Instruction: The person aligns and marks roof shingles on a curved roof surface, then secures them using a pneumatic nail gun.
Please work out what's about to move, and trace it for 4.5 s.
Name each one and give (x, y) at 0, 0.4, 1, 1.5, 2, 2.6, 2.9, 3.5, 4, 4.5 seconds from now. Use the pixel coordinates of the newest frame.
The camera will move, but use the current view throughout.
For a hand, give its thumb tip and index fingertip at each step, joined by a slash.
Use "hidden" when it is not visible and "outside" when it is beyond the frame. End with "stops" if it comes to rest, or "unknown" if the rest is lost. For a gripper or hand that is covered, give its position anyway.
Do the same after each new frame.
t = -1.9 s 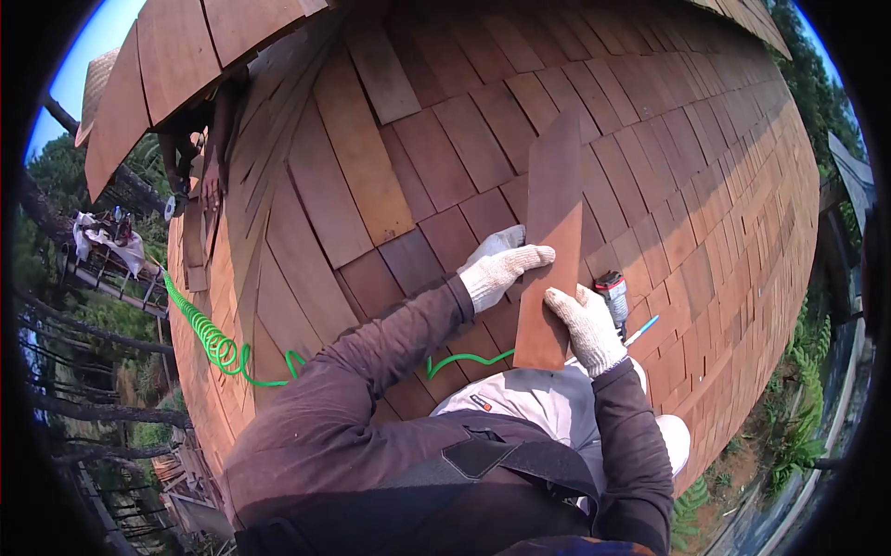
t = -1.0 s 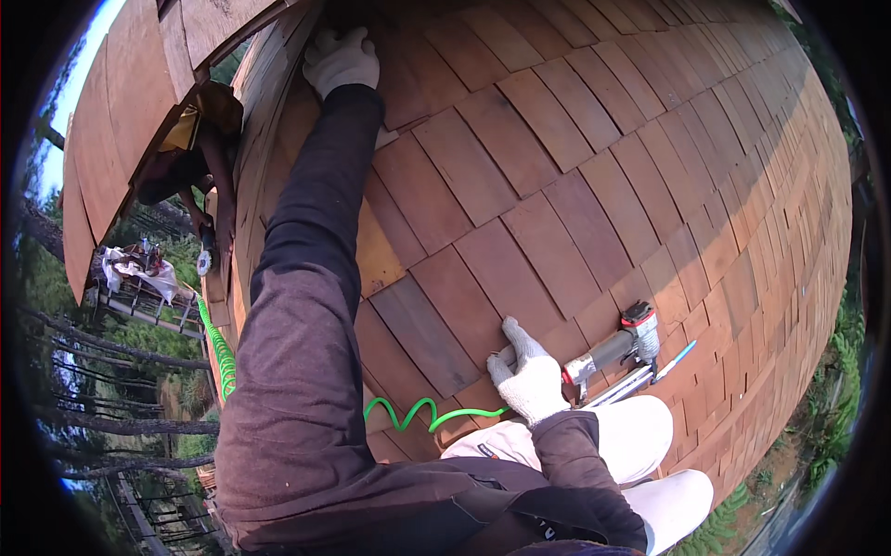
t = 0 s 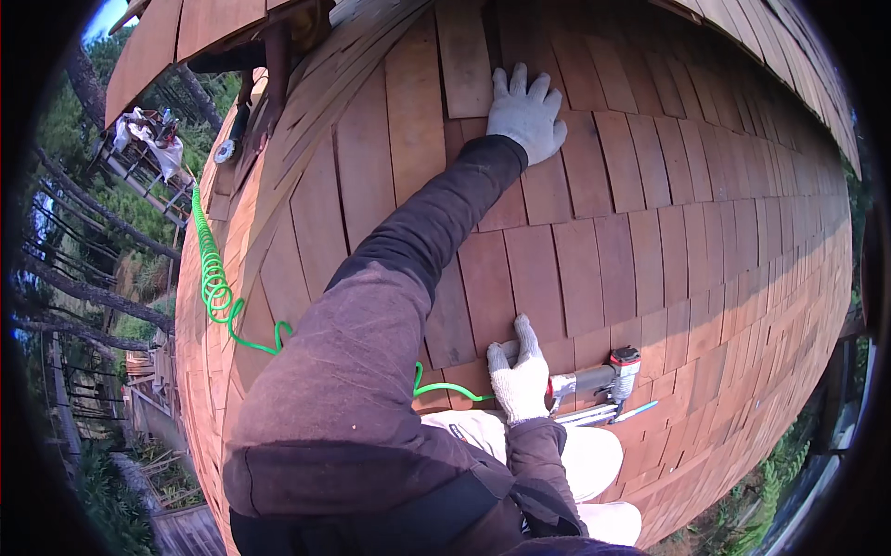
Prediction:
long reddish wooden shingle with angled tip: (518, 72) (526, 72) (524, 50) (573, 69) (587, 237) (539, 136) (492, 46) (501, 62) (518, 70) (528, 68)
left hand: (557, 122)/(553, 90) (531, 161)/(558, 115) (520, 105)/(545, 94) (563, 129)/(583, 130) (549, 349)/(568, 329) (538, 124)/(528, 126) (492, 20)/(478, 27) (507, 28)/(508, 5) (536, 99)/(527, 36) (540, 39)/(515, 2)
right hand: (494, 351)/(520, 322) (493, 353)/(518, 321) (493, 350)/(516, 318) (495, 347)/(515, 319) (569, 331)/(569, 315) (515, 339)/(550, 315) (507, 344)/(543, 311) stops

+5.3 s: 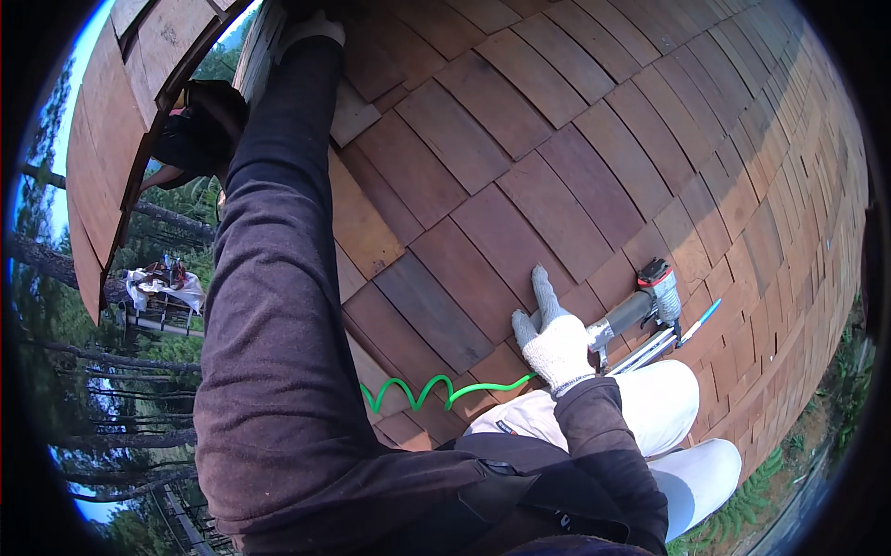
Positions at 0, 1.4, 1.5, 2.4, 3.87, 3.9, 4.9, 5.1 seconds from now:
long reddish wooden shingle with angled tip: (362, 56) (391, 44) (397, 45) (375, 66) (380, 60) (380, 62) (363, 58) (366, 59)
left hand: (336, 24)/(314, 12) (372, 27)/(328, 13) (371, 27)/(332, 12) (365, 27)/(345, 7) (370, 33)/(349, 15) (370, 33)/(349, 15) (337, 27)/(295, 18) (347, 28)/(304, 18)
right hand: (520, 320)/(544, 270) (522, 321)/(543, 272) (521, 322)/(543, 272) (503, 241)/(520, 203) (386, 117)/(401, 68) (387, 118)/(401, 68) (390, 115)/(394, 71) (396, 116)/(400, 67)

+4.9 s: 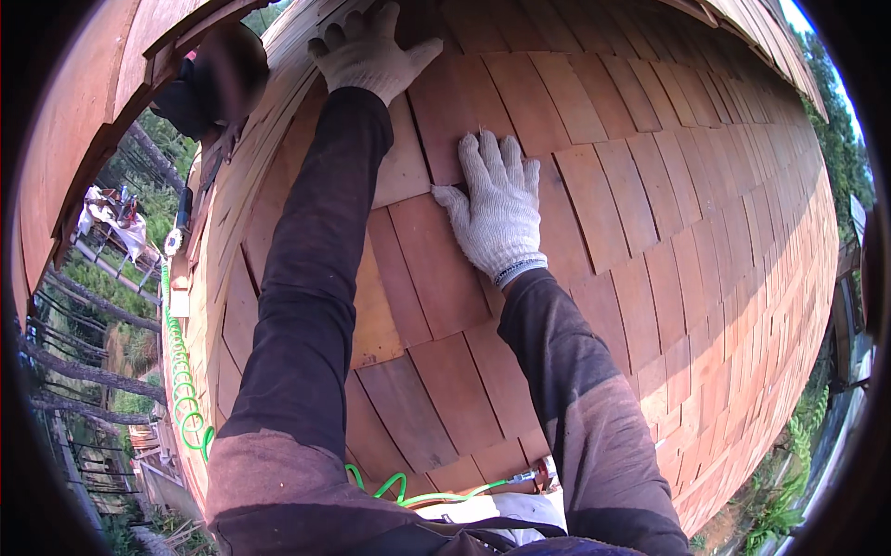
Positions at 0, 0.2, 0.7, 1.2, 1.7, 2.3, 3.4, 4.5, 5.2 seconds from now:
long reddish wooden shingle with angled tip: (445, 103) (449, 106) (450, 111) (450, 110) (450, 109) (439, 103) (412, 92) (467, 105) (469, 108)
gray and red pneumatic nail gun: (547, 474) (547, 474) (547, 474) (547, 474) (547, 474) (547, 474) (602, 446) (515, 294) (506, 243)
right hand: (446, 187)/(474, 139) (451, 190)/(482, 138) (478, 183)/(507, 152) (482, 182)/(502, 157) (481, 185)/(510, 149) (577, 377)/(596, 349) (558, 439)/(571, 450) (522, 307)/(528, 280) (520, 256)/(531, 247)

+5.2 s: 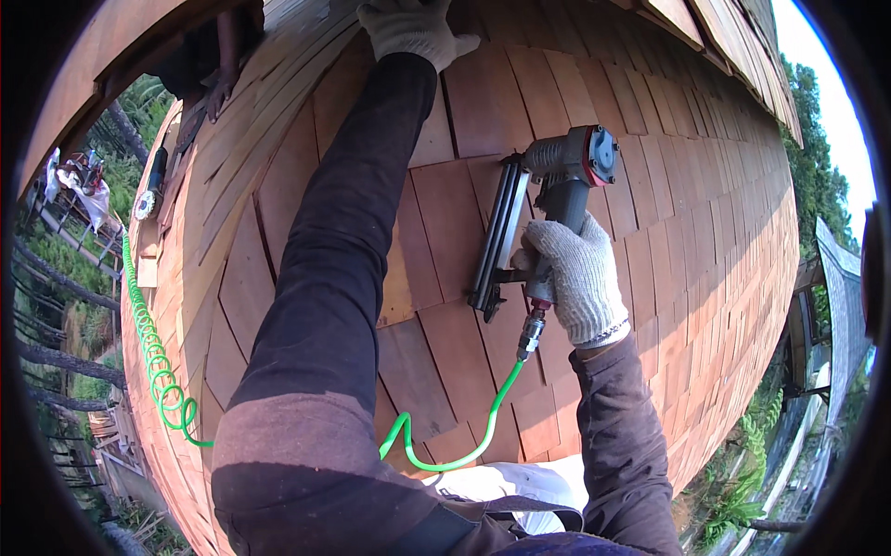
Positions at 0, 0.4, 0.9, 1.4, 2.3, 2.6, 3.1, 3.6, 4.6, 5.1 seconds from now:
long reddish wooden shingle with angled tip: (477, 90) (473, 91) (476, 89) (478, 89) (471, 80) (467, 82) (438, 70) stops
gray and red pneumatic nail gun: (551, 206) (548, 185) (546, 176) (535, 181) (515, 183) (529, 190) (583, 413) (576, 386) (517, 139) outside
left hand: (473, 38)/outside (473, 39)/outside (476, 40)/outside (478, 39)/outside (462, 25)/outside (437, 14)/outside (406, 2)/outside (570, 410)/(546, 367) (509, 170)/(489, 134) outside
right hand: (535, 225)/(540, 219) (534, 209)/(543, 198) (535, 199)/(539, 189) (521, 212)/(530, 199) (493, 218)/(504, 209) (496, 218)/(506, 212) (534, 399)/(545, 384) (506, 390)/(526, 365) (496, 393)/(543, 351) (472, 401)/(512, 357)

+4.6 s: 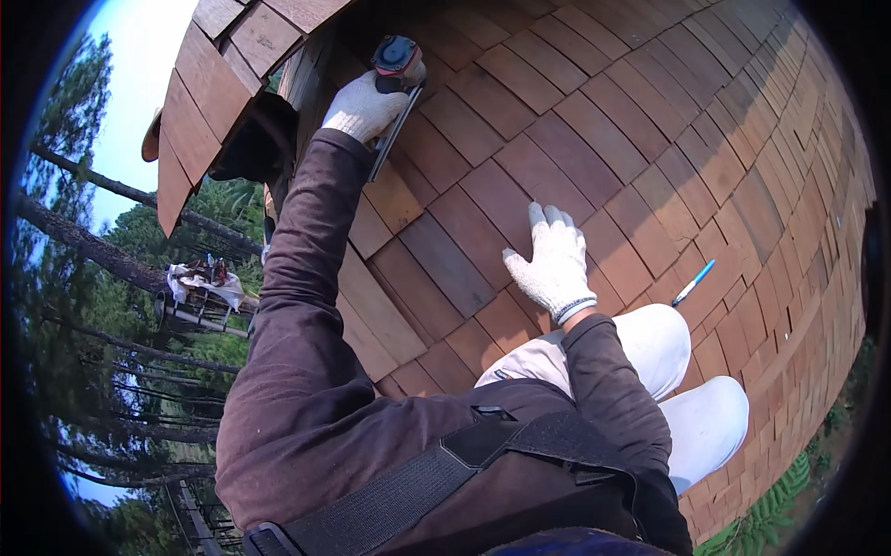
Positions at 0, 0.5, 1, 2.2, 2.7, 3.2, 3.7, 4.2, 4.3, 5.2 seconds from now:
gray and red pneumatic nail gun: (391, 83) (330, 44) (355, 25) (389, 35) (352, 46) (403, 72) (535, 133) (589, 124) (557, 101) (380, 38)
left hand: (401, 99)/(393, 91) (339, 40)/(336, 28) (347, 35)/(341, 21) (383, 51)/(376, 36) (359, 46)/(350, 42) (416, 78)/(406, 72) (553, 150)/(532, 122) (512, 295)/(541, 295) (546, 379)/(564, 380) (507, 258)/(511, 263)
right hand: (513, 255)/(543, 207) (515, 279)/(534, 229) (516, 275)/(535, 225) (521, 273)/(540, 224) (518, 275)/(537, 225) (526, 247)/(551, 206) (502, 212)/(543, 165) (578, 165)/(588, 156) (558, 140)/(565, 128) (384, 34)/(384, 39)

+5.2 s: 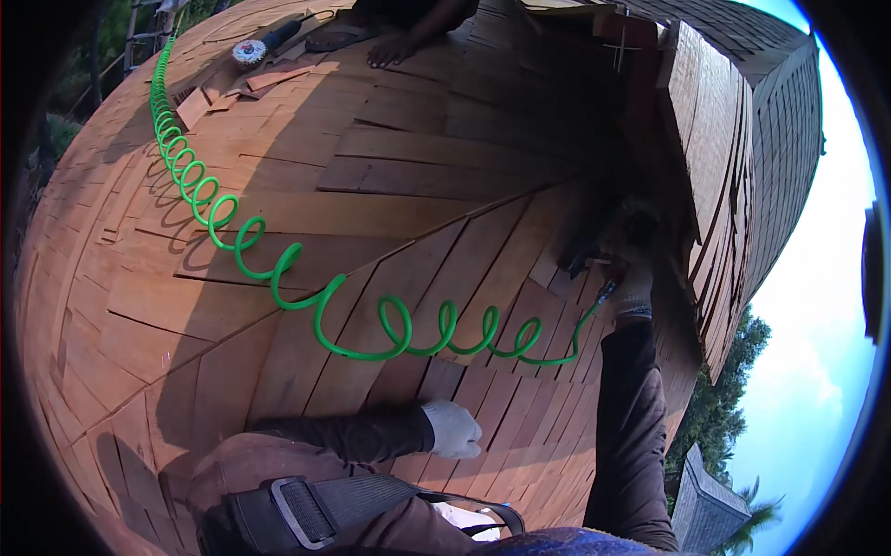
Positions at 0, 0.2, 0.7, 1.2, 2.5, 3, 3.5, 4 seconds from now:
gray and red pneumatic nail gun: (615, 240) (622, 227) (610, 211) (611, 208) (617, 200) (615, 200) (609, 203) (608, 211)
left hand: (476, 451)/(459, 443) (475, 430)/(455, 426) (473, 434)/(449, 430) (473, 437)/(451, 433) (475, 436)/(455, 432) (473, 435)/(454, 432) (474, 436)/(455, 430) (474, 436)/(460, 427)
right hand: (621, 247)/(614, 244) (626, 229)/(622, 224) (636, 216)/(633, 212) (641, 220)/(638, 216) stops

